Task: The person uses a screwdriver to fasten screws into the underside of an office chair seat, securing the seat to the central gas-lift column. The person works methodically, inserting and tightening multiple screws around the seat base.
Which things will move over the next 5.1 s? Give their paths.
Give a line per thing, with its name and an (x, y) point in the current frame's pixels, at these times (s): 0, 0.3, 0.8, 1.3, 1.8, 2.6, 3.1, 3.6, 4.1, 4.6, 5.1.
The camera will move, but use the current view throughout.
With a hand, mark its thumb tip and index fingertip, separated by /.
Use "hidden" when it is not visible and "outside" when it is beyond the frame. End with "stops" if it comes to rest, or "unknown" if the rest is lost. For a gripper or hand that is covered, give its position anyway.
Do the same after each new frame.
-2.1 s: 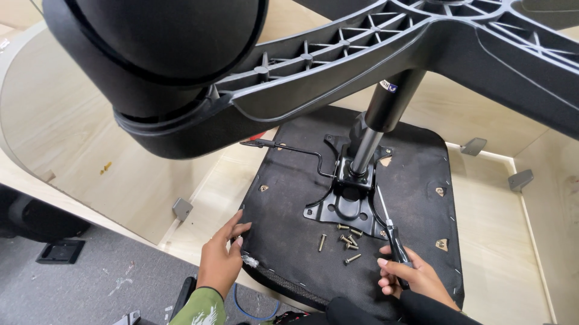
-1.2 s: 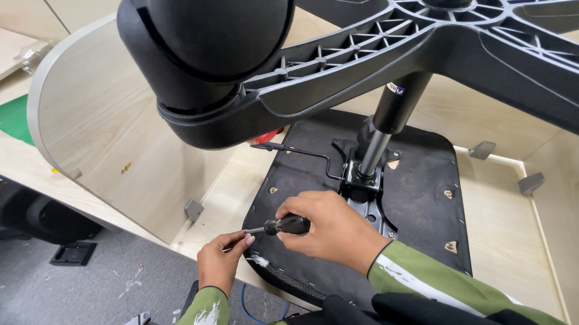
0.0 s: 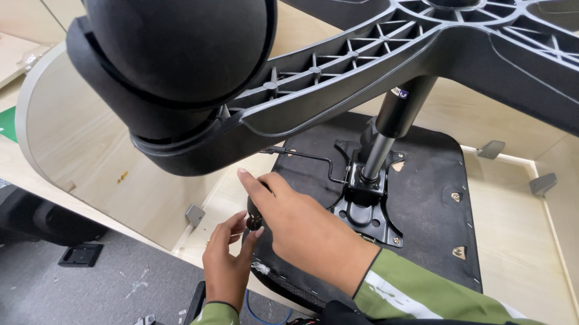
left hand: (258, 233)/(244, 213) (267, 226)/(256, 211) (266, 224)/(250, 208) (267, 230)/(256, 213) (263, 233)/(252, 215) (260, 235)/(254, 217) (254, 234)/(253, 224) (253, 237)/(251, 230) (254, 235)/(252, 229) (254, 234)/(250, 230) (256, 237)/(256, 231)
right hand: (271, 227)/(244, 177) (256, 220)/(274, 193) (260, 220)/(265, 189) (263, 226)/(262, 195) (253, 229)/(259, 198) (272, 226)/(234, 204) (273, 227)/(231, 200) (249, 235)/(241, 195) (252, 223)/(250, 185) (254, 226)/(246, 189) (249, 231)/(246, 182)

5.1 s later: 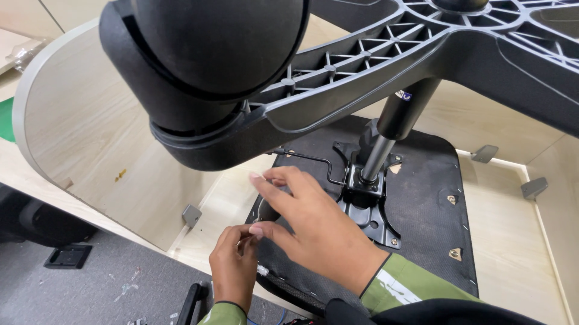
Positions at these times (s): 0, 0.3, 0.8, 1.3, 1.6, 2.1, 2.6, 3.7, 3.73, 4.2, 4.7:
black-handled screwdriver: (263, 215) (261, 218) (258, 219) (258, 227) (264, 220) (272, 216) (264, 218) (274, 220) (274, 220) (254, 221) (238, 209)
left hand: (255, 237)/(255, 231) (259, 234)/(256, 230) (255, 237)/(253, 231) (256, 241)/(257, 232) (254, 237)/(250, 235) (257, 238)/(253, 238) (254, 238)/(250, 232) (254, 244)/(248, 240) stops
right hand: (254, 230)/(251, 180) (261, 227)/(261, 202) (269, 228)/(246, 201) (260, 241)/(247, 207) (260, 242)/(259, 192) (271, 230)/(280, 194) (266, 234)/(269, 199) (269, 233)/(286, 204) (268, 234)/(284, 203) (250, 243)/(248, 200) (245, 219)/(233, 178)

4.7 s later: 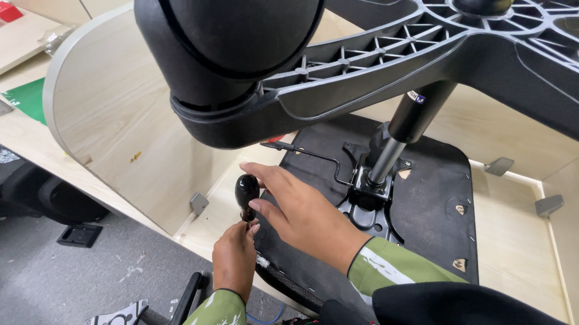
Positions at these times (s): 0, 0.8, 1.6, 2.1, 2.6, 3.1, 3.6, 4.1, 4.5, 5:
black-handled screwdriver: (247, 199) (257, 213) (257, 217) (265, 206) (262, 210) (264, 205) stops
right hand: (254, 206)/(245, 165) (263, 225)/(238, 191) (271, 230)/(243, 209) (258, 218)/(259, 185) (258, 224)/(259, 194) (244, 218)/(266, 187) (258, 222)/(251, 176) (259, 218)/(268, 191) (257, 219)/(266, 193) (254, 225)/(269, 183)

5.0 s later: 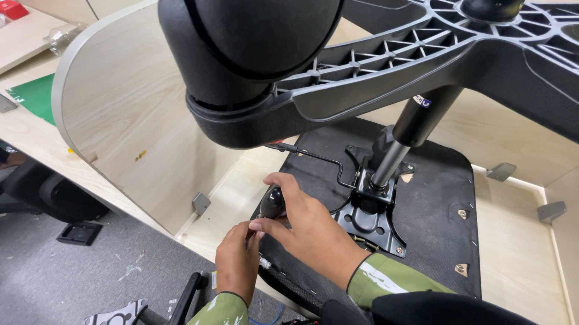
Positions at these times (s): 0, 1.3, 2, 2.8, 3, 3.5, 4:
black-handled screwdriver: (270, 208) (268, 201) (267, 200) (263, 201) (257, 203) (266, 204) (268, 206)
left hand: (258, 232)/(256, 225) (268, 225)/(258, 215) (263, 226)/(257, 222) (261, 228)/(257, 222) (254, 230)/(255, 230) (253, 232)/(256, 224) (259, 231)/(254, 226)
right hand: (257, 226)/(272, 184) (267, 201)/(274, 169) (260, 209)/(267, 174) (267, 210)/(260, 173) (265, 211)/(257, 174) (260, 217)/(268, 181) (258, 216)/(266, 184)

